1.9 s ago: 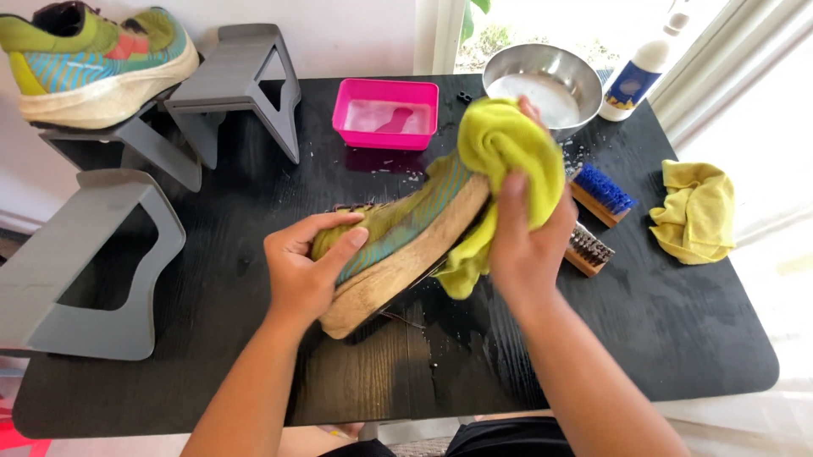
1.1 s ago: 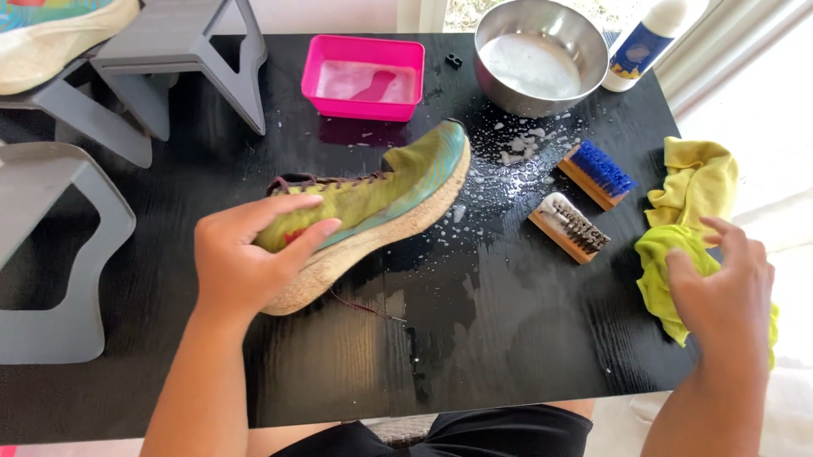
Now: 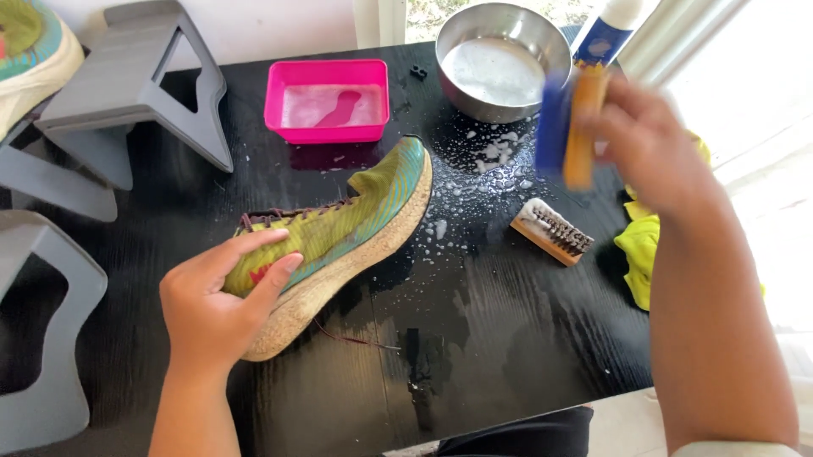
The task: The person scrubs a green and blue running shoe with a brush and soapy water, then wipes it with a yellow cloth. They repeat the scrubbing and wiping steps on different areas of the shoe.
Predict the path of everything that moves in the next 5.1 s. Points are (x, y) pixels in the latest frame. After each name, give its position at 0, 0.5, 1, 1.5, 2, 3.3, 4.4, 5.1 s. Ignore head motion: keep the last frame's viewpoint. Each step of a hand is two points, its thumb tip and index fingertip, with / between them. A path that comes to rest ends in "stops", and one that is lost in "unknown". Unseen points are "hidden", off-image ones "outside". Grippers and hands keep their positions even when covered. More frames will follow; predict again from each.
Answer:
green and blue running shoe: (333, 241) (336, 247) (314, 281) (313, 281) (317, 277) (316, 276) (296, 278) (297, 275)
wooden brush with blue bristles: (569, 127) (558, 274) (538, 65) (486, 63) (491, 48) (498, 27) (311, 91) (303, 80)
wooden brush with black and white bristles: (553, 231) (553, 217) (550, 202) (550, 202) (550, 202) (550, 202) hidden hidden
left hand: (293, 258)/(279, 238) (304, 262)/(288, 242) (286, 277)/(289, 261) (284, 279)/(286, 257) (284, 278)/(285, 256) (283, 276)/(285, 245) (330, 322)/(292, 238) (328, 317)/(292, 237)
right hand: (591, 116)/(564, 94) (563, 276)/(565, 264) (536, 50)/(546, 41) (479, 72)/(481, 72) (485, 62)/(486, 36) (492, 53)/(509, 3) (352, 85)/(318, 112) (320, 84)/(297, 61)

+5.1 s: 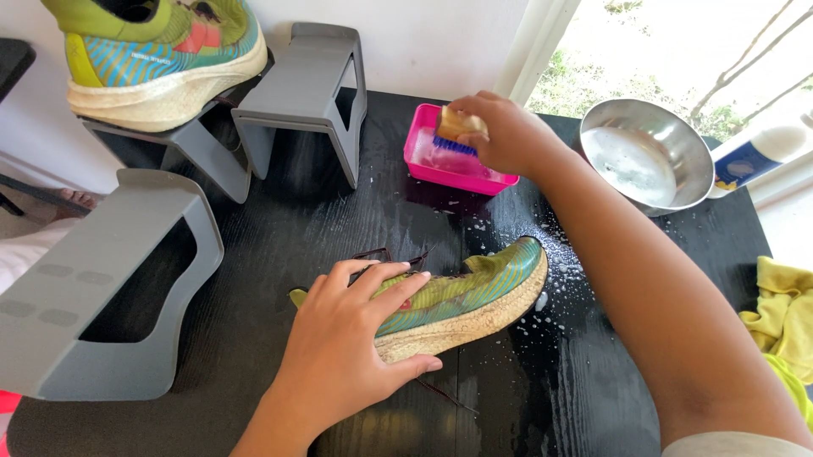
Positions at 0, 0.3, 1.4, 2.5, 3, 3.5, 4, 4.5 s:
green and blue running shoe: (419, 315) (421, 314) (421, 315) (411, 311) (411, 313) (414, 318) (415, 315) (438, 322)
wooden brush with blue bristles: (460, 131) (456, 150) (483, 111) (503, 105) (547, 94) (514, 103) (594, 183) (653, 329)
left hand: (438, 366)/(425, 277) (438, 366)/(426, 277) (438, 366)/(427, 277) (420, 369)/(421, 275) (421, 367)/(420, 280) (422, 373)/(423, 286) (440, 374)/(423, 289) (480, 358)/(505, 275)
right hand: (467, 136)/(451, 109) (458, 165)/(451, 136) (487, 125)/(482, 91) (507, 99)/(507, 80) (599, 44)/(550, 59) (483, 117)/(494, 89) (617, 178)/(613, 147) (627, 357)/(659, 323)

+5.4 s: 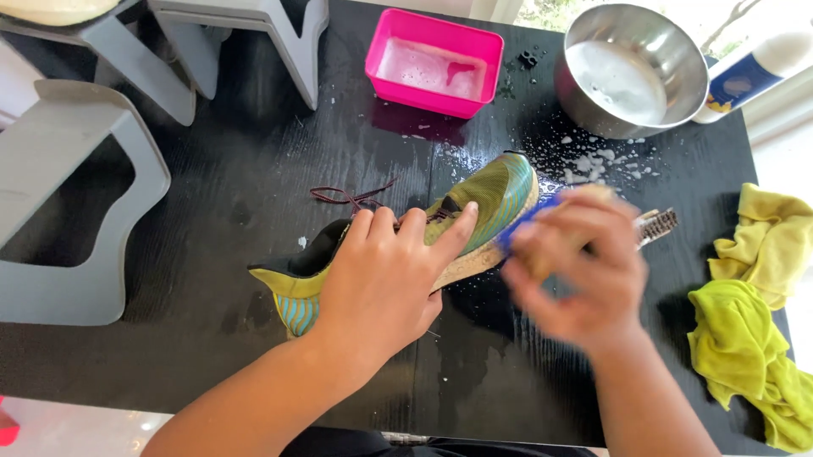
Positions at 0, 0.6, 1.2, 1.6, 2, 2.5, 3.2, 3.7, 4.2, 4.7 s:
wooden brush with blue bristles: (553, 234) (552, 236) (567, 237) (594, 221) (600, 234) (602, 218) (596, 231) (593, 222) (554, 254) (575, 238)
left hand: (435, 292)/(470, 209) (433, 295)/(473, 213) (433, 304)/(479, 225) (433, 305)/(480, 228) (434, 307)/(482, 233) (435, 306)/(480, 230) (434, 307)/(482, 232) (433, 297)/(479, 223) (434, 304)/(479, 226) (433, 294)/(475, 216)
right hand: (509, 260)/(519, 237) (510, 276)/(515, 254) (527, 272)/(534, 245) (563, 237)/(577, 211) (590, 270)/(594, 232) (576, 230)/(590, 202) (550, 266)/(558, 238) (562, 231)/(573, 207) (509, 294)/(516, 271) (534, 254)/(543, 233)

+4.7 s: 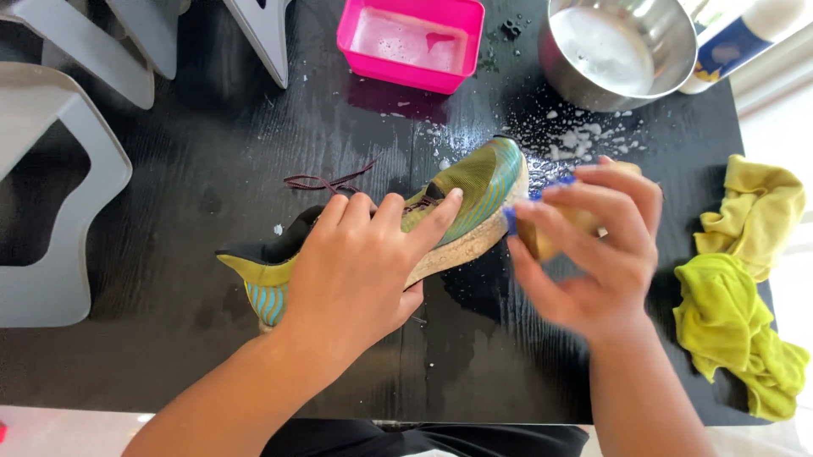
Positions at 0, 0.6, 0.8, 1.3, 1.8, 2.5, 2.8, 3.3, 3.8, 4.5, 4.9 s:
wooden brush with blue bristles: (556, 216) (546, 214) (504, 245) (532, 229) (519, 227) (542, 221) (554, 222) (568, 219) (591, 201) (576, 201) (577, 201)
right hand: (514, 235)/(523, 211) (499, 229)/(505, 209) (442, 283)/(433, 270) (482, 258)/(484, 237) (464, 252)/(475, 249) (481, 249)/(483, 244) (491, 239)/(494, 227) (551, 243)/(576, 189) (591, 212)/(612, 161) (573, 215)/(577, 166) (573, 213)/(580, 168)

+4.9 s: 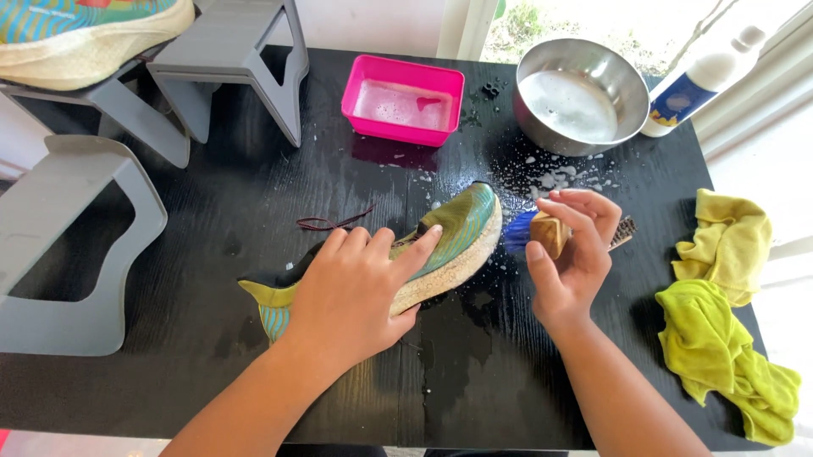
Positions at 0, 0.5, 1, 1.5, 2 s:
wooden brush with blue bristles: (539, 232) (536, 234) (532, 251) (541, 263) (542, 261)
right hand: (534, 242)/(540, 206) (531, 242)/(536, 208) (507, 256)/(530, 215) (518, 259)/(540, 228) (507, 270)/(532, 235)

